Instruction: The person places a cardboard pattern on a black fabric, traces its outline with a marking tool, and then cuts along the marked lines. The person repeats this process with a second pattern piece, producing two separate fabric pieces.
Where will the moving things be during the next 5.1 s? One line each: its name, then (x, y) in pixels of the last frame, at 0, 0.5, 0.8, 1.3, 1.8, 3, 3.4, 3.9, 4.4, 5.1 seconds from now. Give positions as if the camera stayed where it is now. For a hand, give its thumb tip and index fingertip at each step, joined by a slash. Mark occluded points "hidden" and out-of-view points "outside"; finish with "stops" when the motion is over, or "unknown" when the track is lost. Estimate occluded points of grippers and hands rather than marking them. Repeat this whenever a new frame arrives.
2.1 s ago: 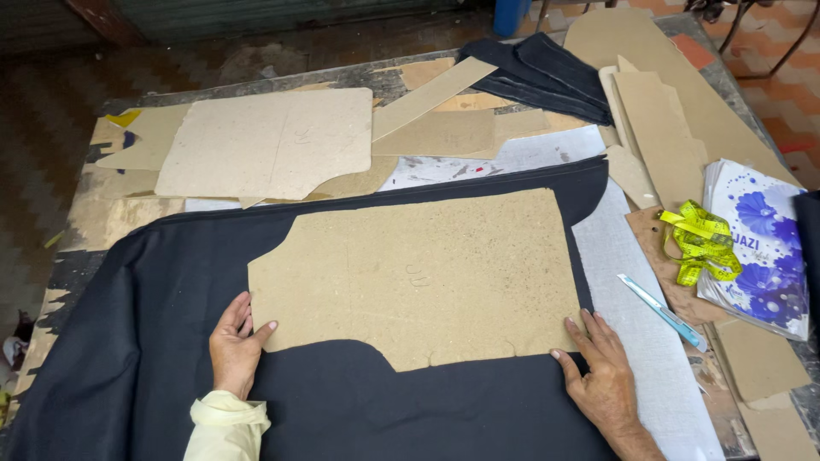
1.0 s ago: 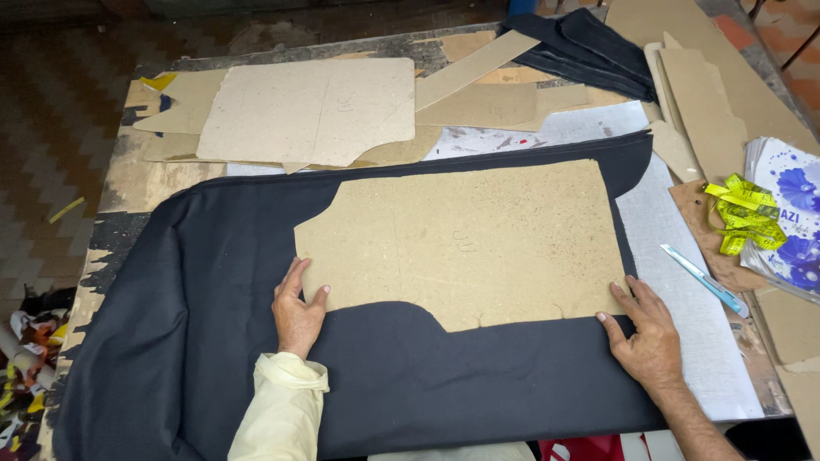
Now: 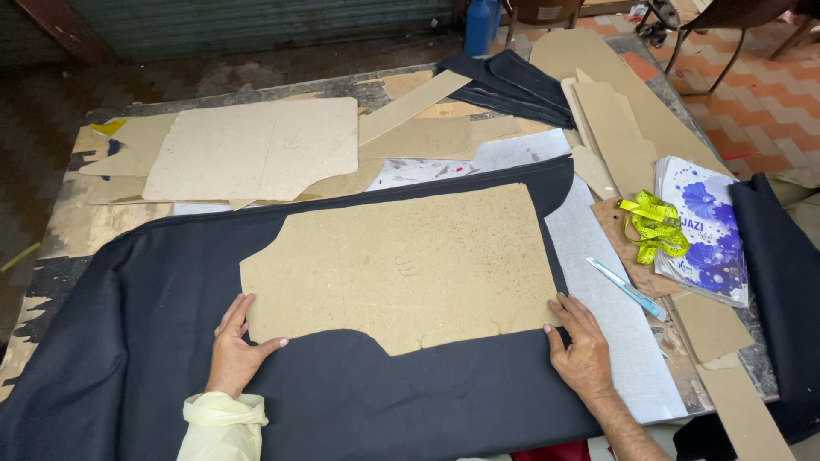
left hand: (288, 341)/(256, 292) (287, 343)/(256, 294) (291, 347)/(260, 299) (279, 352)/(252, 302) (282, 345)/(256, 297) (301, 335)/(298, 290) (313, 223)/(290, 194) (297, 201)/(288, 195) (311, 279)/(283, 257) (303, 340)/(257, 311)
right hand: (550, 331)/(552, 305) (548, 328)/(560, 299) (554, 326)/(567, 305) (544, 331)/(551, 318) (542, 327)/(550, 313) (519, 327)/(516, 313) (420, 306)/(421, 283) (426, 312)/(426, 289) (422, 310)/(422, 287) (489, 343)/(512, 296)

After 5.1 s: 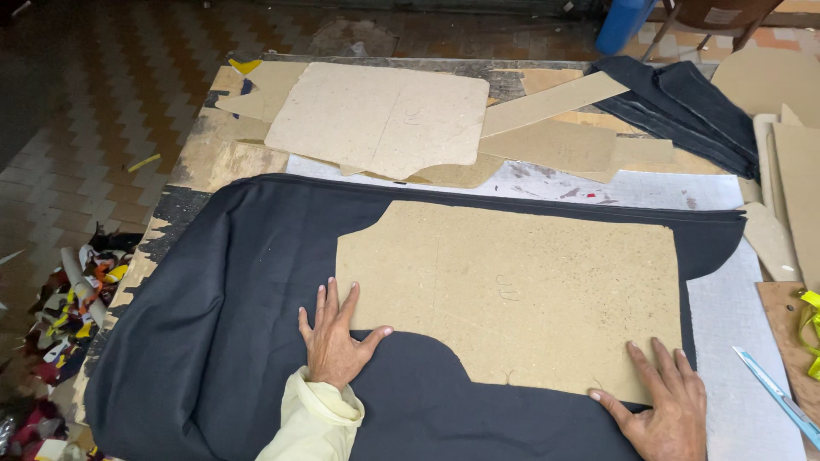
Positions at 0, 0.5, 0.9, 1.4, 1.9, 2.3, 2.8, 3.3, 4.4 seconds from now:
light blue utility knife: (779, 397) (779, 397) (779, 397) (779, 397) (779, 397) (770, 374) (658, 367) (609, 391) (578, 383)
left hand: (392, 330)/(354, 288) (390, 328)/(352, 286) (390, 328)/(353, 285) (388, 328)/(351, 285) (421, 320)/(350, 282) (422, 318)/(364, 263) (421, 319)/(369, 259) stops
right hand: (587, 396)/(630, 351) (582, 396)/(630, 350) (585, 394)/(632, 346) (583, 390)/(633, 341) (590, 379)/(628, 339) (755, 370)/(757, 352) (662, 364)/(670, 354) (613, 366)/(617, 332) (585, 357)/(581, 326)

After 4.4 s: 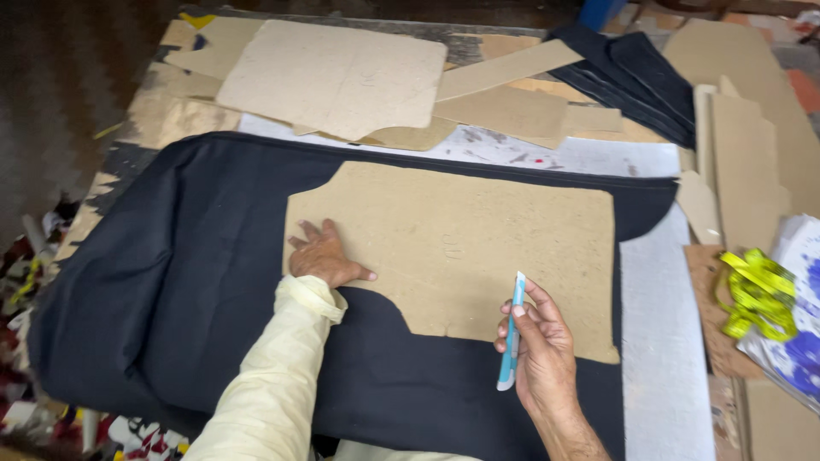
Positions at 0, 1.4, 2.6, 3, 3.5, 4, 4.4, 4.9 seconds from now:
light blue utility knife: (511, 333) (323, 225) (309, 318) (314, 315) (311, 312) (321, 314) (342, 311) (338, 293)
left hand: (375, 278)/(324, 217) (354, 225)/(375, 218) (343, 221)/(367, 213) (352, 213)/(364, 210) (332, 265)/(361, 208) (327, 257)/(359, 205) (323, 257)/(353, 213) (320, 258)/(333, 245)
right hand: (519, 309)/(519, 282) (321, 234)/(327, 227) (308, 328)/(313, 302) (307, 324)/(311, 298) (315, 322)/(314, 292) (326, 321)/(323, 296) (345, 318)/(344, 302) (331, 298)/(312, 289)

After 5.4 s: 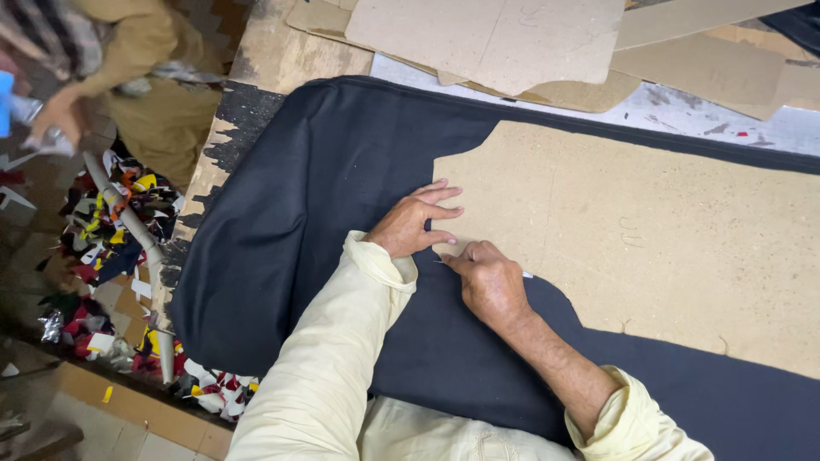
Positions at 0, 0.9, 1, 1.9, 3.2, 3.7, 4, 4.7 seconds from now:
light blue utility knife: (484, 268) (511, 272) (527, 274) (593, 341) (640, 355) (619, 337) (615, 337) (635, 344)
left hand: (450, 244)/(462, 214) (452, 248)/(461, 216) (451, 247)/(462, 217) (451, 248)/(460, 216) (569, 351)/(581, 304) (578, 356)/(574, 295) (579, 361)/(578, 303) (578, 365)/(575, 303)
right hand: (460, 264)/(445, 258) (496, 276)/(478, 260) (512, 274)/(492, 260) (584, 342)/(580, 319) (616, 345)/(601, 331) (594, 335)/(577, 321) (591, 334)/(573, 321) (617, 345)/(598, 324)

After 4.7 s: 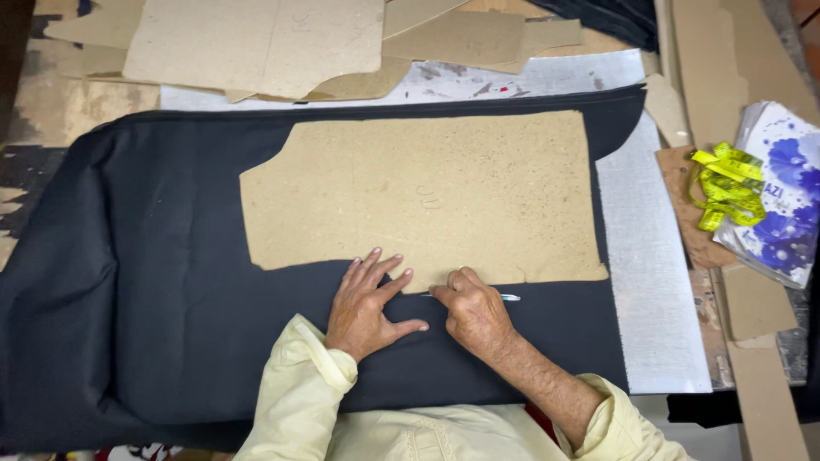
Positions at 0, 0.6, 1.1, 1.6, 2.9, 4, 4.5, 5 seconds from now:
light blue utility knife: (470, 296) (571, 290) (682, 284) (383, 179) (307, 104) (321, 74) (381, 177) (382, 179)
left hand: (424, 331)/(410, 274) (423, 334)/(407, 279) (419, 319)/(404, 275) (352, 238)/(287, 182) (345, 243)/(271, 166) (338, 239)/(278, 171) (263, 140)/(248, 110) (268, 149)/(260, 118)
right hand: (456, 302)/(437, 288) (557, 291)/(535, 282) (665, 285)/(647, 275) (374, 181)/(353, 169) (297, 128)/(284, 137) (312, 92)/(299, 102) (358, 174)/(354, 161) (355, 174)/(353, 164)

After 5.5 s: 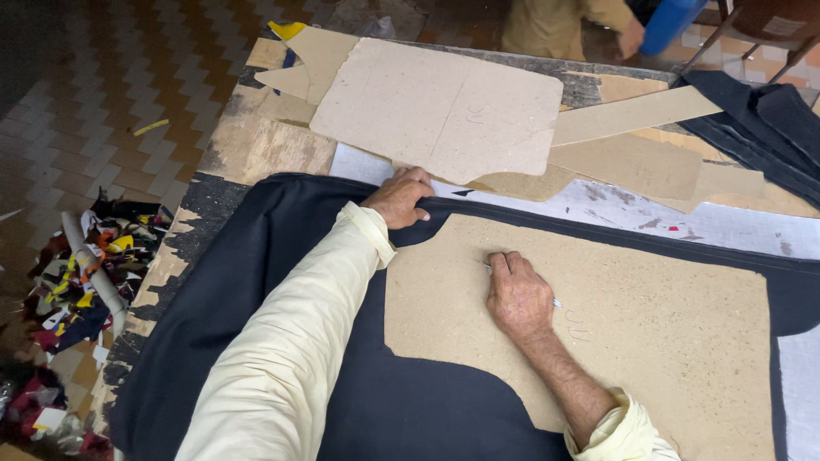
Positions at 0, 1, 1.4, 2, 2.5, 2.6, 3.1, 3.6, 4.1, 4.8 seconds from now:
light blue utility knife: (523, 284) (522, 286) (521, 287) (521, 287) (521, 288) (520, 287) (521, 287) (457, 245) (437, 247) (520, 190)
left hand: (433, 218)/(437, 195) (379, 204)/(385, 188) (380, 201)/(384, 193) (401, 219)/(401, 188) (396, 208)/(405, 203) (417, 205)/(420, 190) (408, 217)/(407, 178) (407, 276)/(393, 222) (408, 276)/(371, 206) (416, 269)/(395, 205)
right hand: (494, 270)/(494, 260) (493, 273)/(494, 263) (493, 274)/(495, 263) (492, 273)/(495, 264) (492, 276)/(494, 266) (492, 277)/(494, 267) (492, 276)/(497, 265) (444, 257)/(425, 250) (418, 253)/(404, 250) (511, 195)/(504, 186)

